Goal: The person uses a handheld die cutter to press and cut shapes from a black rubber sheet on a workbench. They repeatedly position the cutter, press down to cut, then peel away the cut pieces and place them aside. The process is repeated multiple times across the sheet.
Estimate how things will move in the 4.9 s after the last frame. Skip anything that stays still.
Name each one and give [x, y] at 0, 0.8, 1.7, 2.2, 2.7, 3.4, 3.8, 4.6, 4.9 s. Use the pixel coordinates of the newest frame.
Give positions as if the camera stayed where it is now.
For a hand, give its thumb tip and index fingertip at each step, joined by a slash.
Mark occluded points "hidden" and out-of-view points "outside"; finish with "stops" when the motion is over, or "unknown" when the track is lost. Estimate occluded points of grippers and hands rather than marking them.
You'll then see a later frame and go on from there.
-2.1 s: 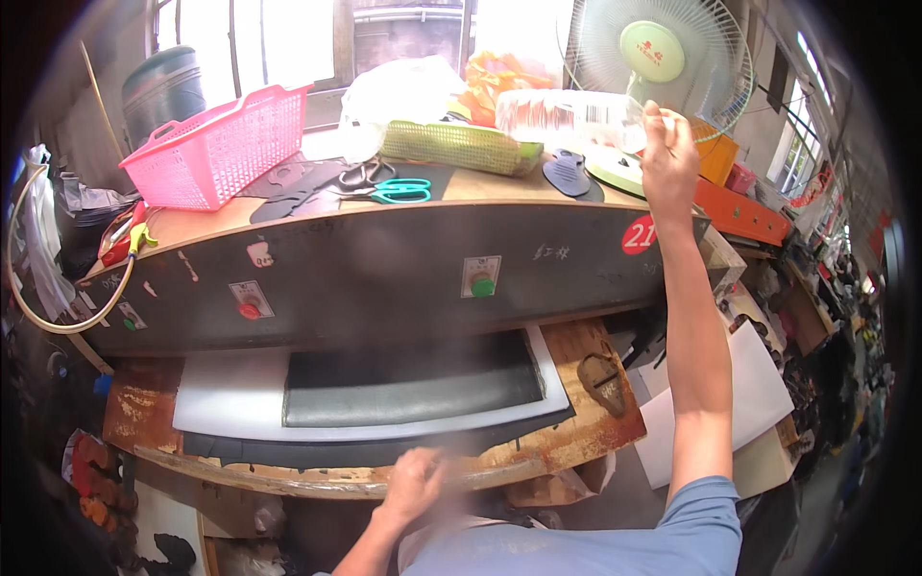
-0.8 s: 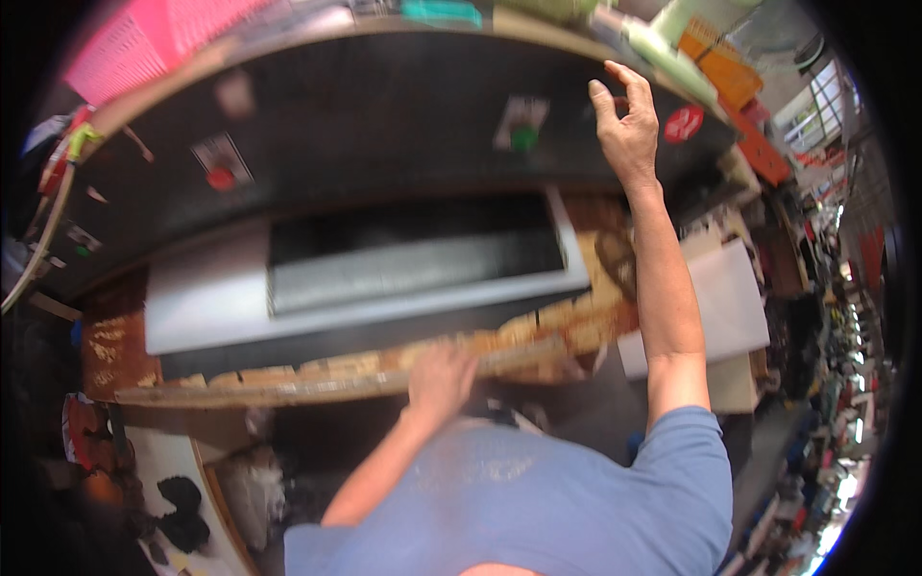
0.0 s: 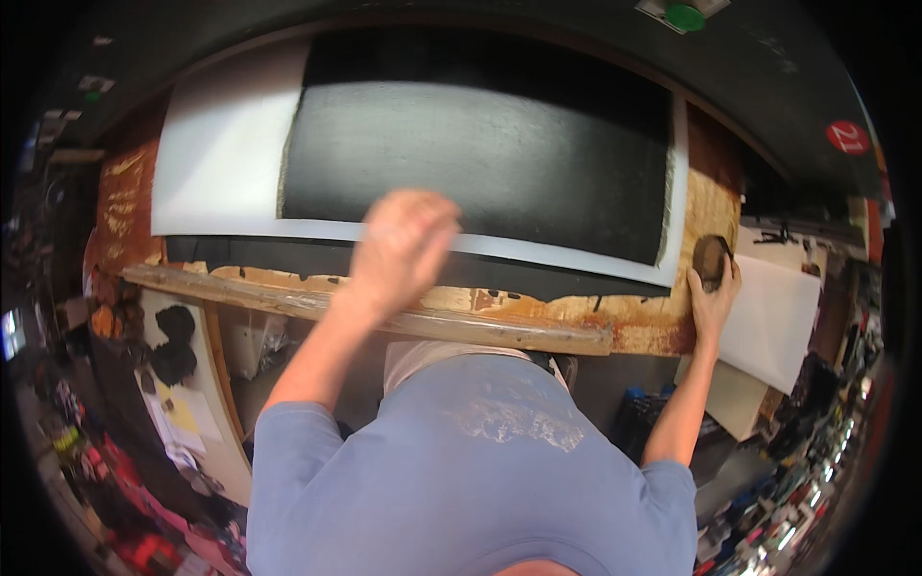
metal cutting die marked 245: [710, 261] [375, 177] [318, 148] [288, 154] [288, 154] [288, 154] [288, 154] [353, 144] [351, 144]
wooden sliding press tray with white board: [418, 274] [418, 274] [418, 274] [393, 263] [410, 200] [367, 180] [292, 243] stops
left hand: [441, 230]/[445, 212] [261, 167]/[273, 142] [267, 173]/[280, 147] [315, 283]/[318, 287] [325, 226]/[312, 242] [329, 196]/[320, 207] [286, 226]/[291, 212] [270, 189]/[265, 162] [304, 266]/[305, 253]
right hand: [692, 271]/[724, 256] [433, 214]/[379, 166] [333, 216]/[334, 145] [375, 187]/[396, 136] [601, 142]/[599, 149] [502, 199]/[507, 207] [342, 196]/[360, 150] [364, 198]/[369, 140] [362, 196]/[365, 137]

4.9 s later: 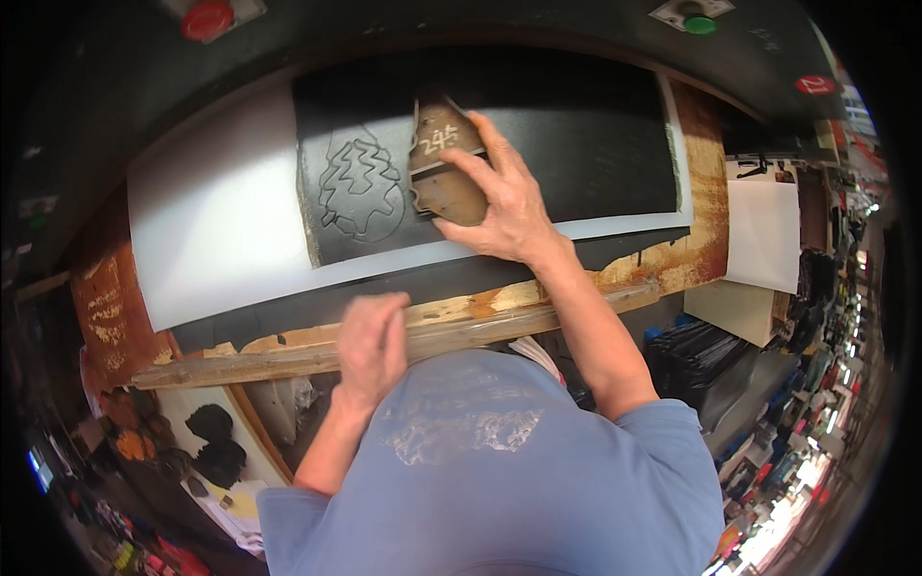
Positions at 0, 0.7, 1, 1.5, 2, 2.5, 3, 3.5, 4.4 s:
metal cutting die marked 245: [447, 161] hidden hidden hidden [443, 162] [542, 152] [547, 158] [544, 185] hidden
wooden sliding press tray with white board: [425, 288] [477, 267] [476, 258] [463, 261] [457, 280] [457, 280] [469, 272] [486, 260] [494, 254]
left hand: [398, 312]/[402, 298] [394, 278]/[393, 274] [399, 273]/[393, 273] [420, 296]/[412, 301] [376, 194]/[360, 152] [379, 198]/[370, 160] [425, 316]/[435, 308] [408, 289]/[415, 282] [438, 301]/[431, 308]
right hand: [445, 219]/[446, 153] [663, 166]/[653, 163] [565, 230]/[565, 226] [573, 222]/[572, 222] [420, 208]/[438, 140] [518, 206]/[542, 146] [522, 193]/[550, 138] [691, 135]/[688, 135] [618, 236]/[617, 241]

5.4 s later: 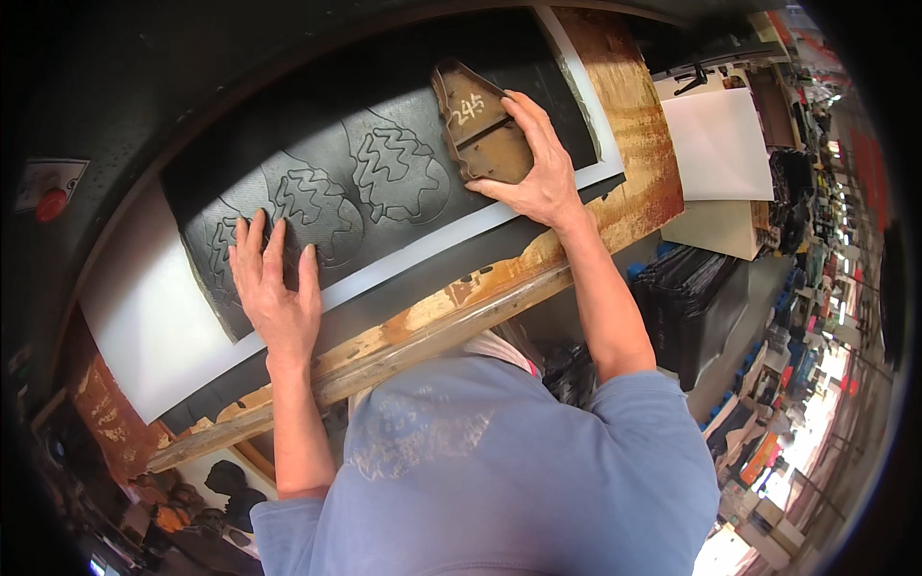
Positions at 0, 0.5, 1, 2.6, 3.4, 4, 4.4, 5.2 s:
metal cutting die marked 245: [483, 127] [480, 124] [498, 187] [487, 118] [543, 106] [555, 103] [547, 101] [543, 103]
wooden sliding press tray with white board: [396, 298] [387, 292] [399, 270] [448, 268] [448, 268] [448, 268] [448, 268] [435, 259]
left hand: [301, 250]/[282, 223] [362, 348]/[363, 350] [342, 319]/[339, 330] [384, 167]/[366, 135] [377, 187]/[362, 154] [376, 185]/[364, 155] [358, 260]/[360, 244] [440, 296]/[442, 297]
right hand: [473, 184]/[502, 99] [484, 169]/[530, 76] [541, 127]/[560, 132] [487, 175]/[499, 98] [534, 163]/[554, 79] [550, 165]/[581, 92] [568, 186]/[588, 157] [530, 143]/[565, 91]

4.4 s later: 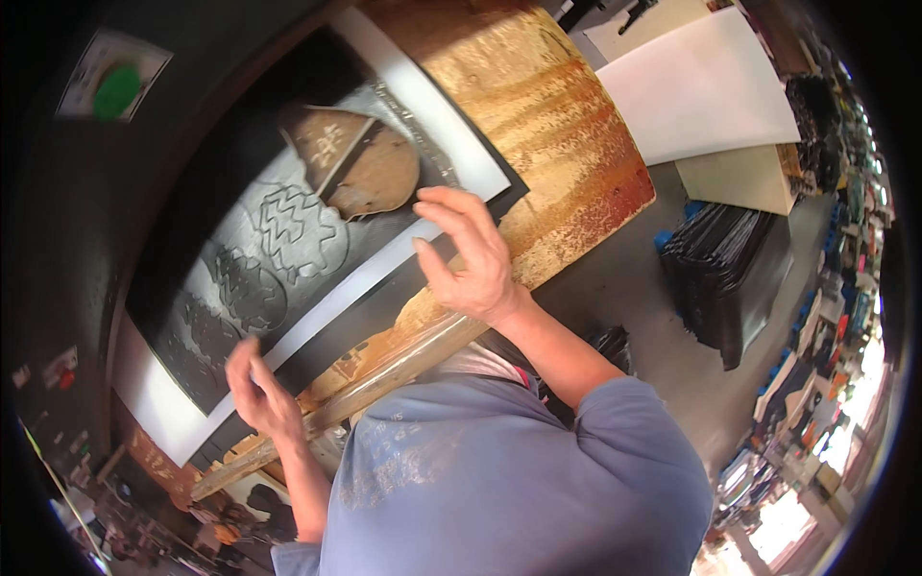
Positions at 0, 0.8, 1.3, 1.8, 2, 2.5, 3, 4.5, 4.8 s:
metal cutting die marked 245: [350, 161] [356, 159] hidden hidden hidden [336, 142] [344, 160] [486, 107] [486, 107]
wooden sliding press tray with white board: [346, 334] [329, 335] [309, 336] [298, 273] [301, 264] [338, 274] [329, 337] [244, 424] [244, 424]
left hand: [254, 358]/[254, 344] [339, 368]/[339, 369] [332, 355]/[330, 363] [272, 314]/[274, 322] [261, 308]/[265, 321] [287, 320]/[287, 343] [350, 364]/[351, 378] [164, 330]/[166, 312] [163, 328]/[168, 311]
right hand: [419, 243]/[419, 208] [370, 204]/[376, 131] [205, 268]/[204, 267] [358, 211]/[363, 208] [344, 214]/[358, 217] [371, 255]/[380, 256] [343, 220]/[356, 121] [178, 349]/[180, 288] [183, 351]/[177, 297]

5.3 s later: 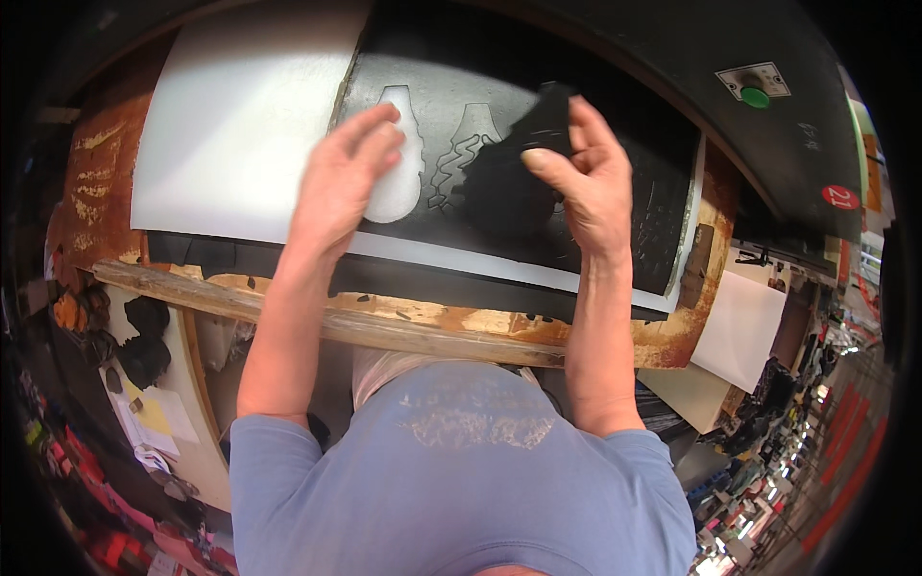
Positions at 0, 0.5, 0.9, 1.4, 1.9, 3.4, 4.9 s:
black rubber cut-out pieces: [519, 173] [480, 160] [489, 160] [589, 211] [554, 190] [608, 210] [646, 225]
left hand: [394, 122]/[387, 108] [441, 107]/[426, 97] [466, 115]/[468, 102] [449, 146]/[436, 130] [518, 153]/[501, 136] [587, 168]/[588, 163] [644, 195]/[641, 184]
right hand: [528, 156]/[556, 93] [484, 139]/[506, 120] [487, 139]/[512, 113] [602, 191]/[606, 169] [559, 169]/[580, 153] [607, 195]/[633, 174] [651, 207]/[672, 193]

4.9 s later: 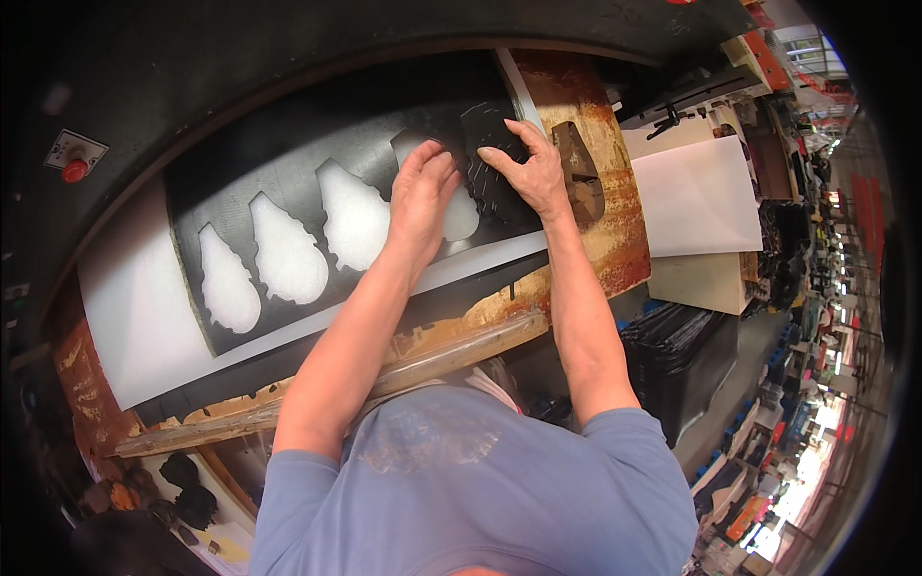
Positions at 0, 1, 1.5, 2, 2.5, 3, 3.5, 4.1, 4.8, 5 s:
metal cutting die marked 245: [579, 173] [579, 173] [579, 173] [579, 173] [579, 173] [579, 173] [579, 173] [579, 173] [589, 131] [590, 130]
black rubber sheet: [353, 187] [353, 187] [353, 187] [353, 187] [353, 187] [353, 187] [353, 187] [353, 187] [354, 162] [337, 189]
black rubber cut-out pieces: [494, 173] [513, 182] [519, 199] [435, 219] [362, 214] [173, 481] [165, 475] stops
left hand: [444, 154]/[448, 144] [460, 146]/[453, 138] [483, 228]/[472, 184] [419, 244]/[414, 212] [314, 264]/[306, 236] [179, 488]/[180, 485] [191, 479]/[191, 476] [254, 349]/[234, 315] [398, 264]/[382, 254] [375, 299]/[359, 300]
right hand: [482, 154]/[500, 124] [501, 192]/[518, 166] [525, 201]/[532, 168] [463, 163]/[456, 160] [390, 163]/[379, 129] [330, 193]/[333, 177] [331, 195]/[335, 182] [292, 213]/[291, 208] [571, 149]/[611, 132] [571, 147]/[603, 131]

